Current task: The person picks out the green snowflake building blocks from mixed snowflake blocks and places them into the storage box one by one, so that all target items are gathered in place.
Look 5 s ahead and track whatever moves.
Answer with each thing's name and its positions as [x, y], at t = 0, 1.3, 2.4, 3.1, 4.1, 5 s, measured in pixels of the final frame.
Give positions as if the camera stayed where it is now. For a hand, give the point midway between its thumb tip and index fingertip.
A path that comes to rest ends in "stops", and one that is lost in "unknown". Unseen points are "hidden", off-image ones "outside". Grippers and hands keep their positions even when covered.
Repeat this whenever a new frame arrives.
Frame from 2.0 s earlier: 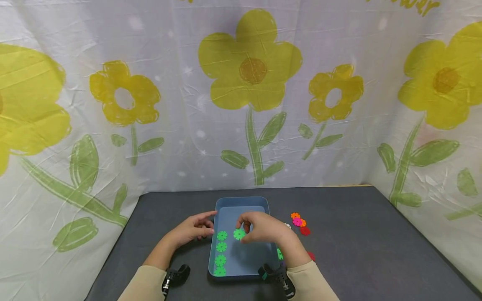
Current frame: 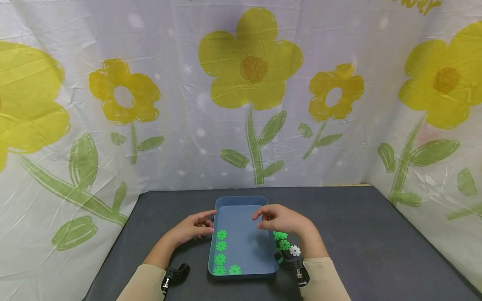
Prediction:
green snowflake block: [282, 235] [281, 232] [271, 215] [242, 235] [233, 256] [233, 256]
right hand: [249, 222] [275, 231] [263, 216] [235, 235] [228, 253] [241, 223]

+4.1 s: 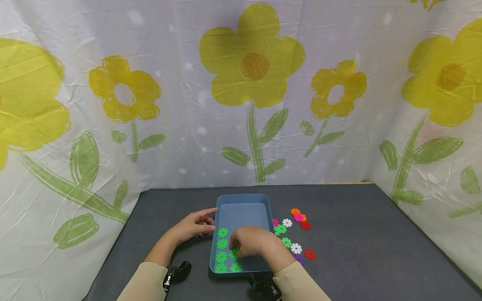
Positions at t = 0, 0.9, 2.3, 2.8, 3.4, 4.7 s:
green snowflake block: [281, 229] [281, 229] [281, 229] [280, 227] [280, 226] [281, 211]
right hand: [230, 251] [243, 222] [276, 226] [275, 227] [275, 226] [278, 209]

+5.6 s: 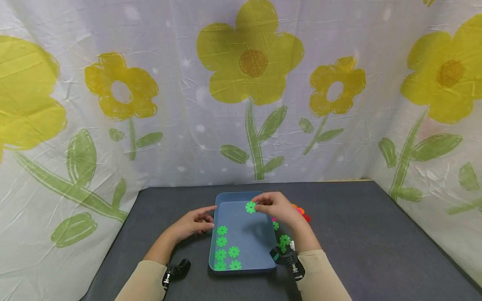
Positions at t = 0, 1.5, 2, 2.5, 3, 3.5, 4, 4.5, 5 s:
green snowflake block: [251, 207] [233, 241] stops
right hand: [248, 204] [233, 230] [244, 212] [263, 199] [274, 205] [270, 224] stops

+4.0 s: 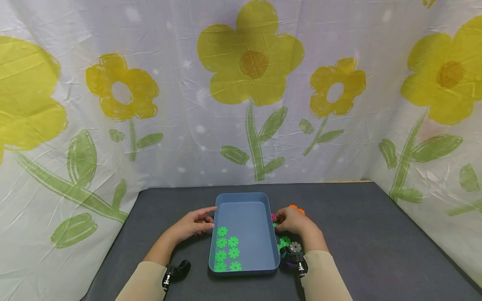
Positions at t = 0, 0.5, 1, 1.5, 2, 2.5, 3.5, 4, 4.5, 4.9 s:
green snowflake block: [275, 225] [276, 223] [275, 221] [281, 208] [266, 202] [242, 213] [234, 231] stops
right hand: [268, 226] [270, 224] [268, 222] [275, 210] [261, 204] [238, 215] [229, 229] [230, 225] [242, 211] [255, 205]

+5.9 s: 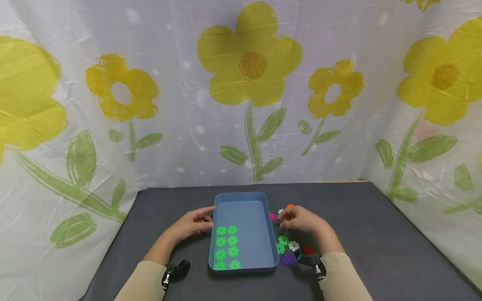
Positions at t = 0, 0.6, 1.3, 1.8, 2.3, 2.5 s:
green snowflake block: [283, 241] [283, 241] [285, 234] [268, 216] [242, 214] [234, 214]
right hand: [273, 222] [277, 241] [278, 235] [261, 217] [235, 214] [226, 215]

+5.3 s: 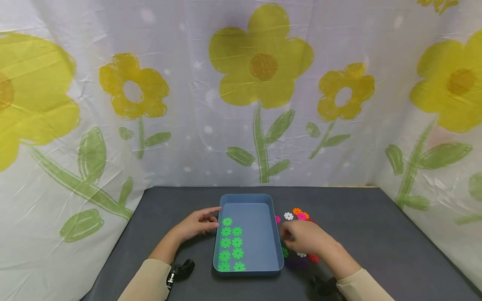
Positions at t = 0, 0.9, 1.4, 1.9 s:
green snowflake block: [285, 253] [285, 247] [289, 226] [275, 210]
right hand: [278, 239] [277, 247] [283, 228] [268, 212]

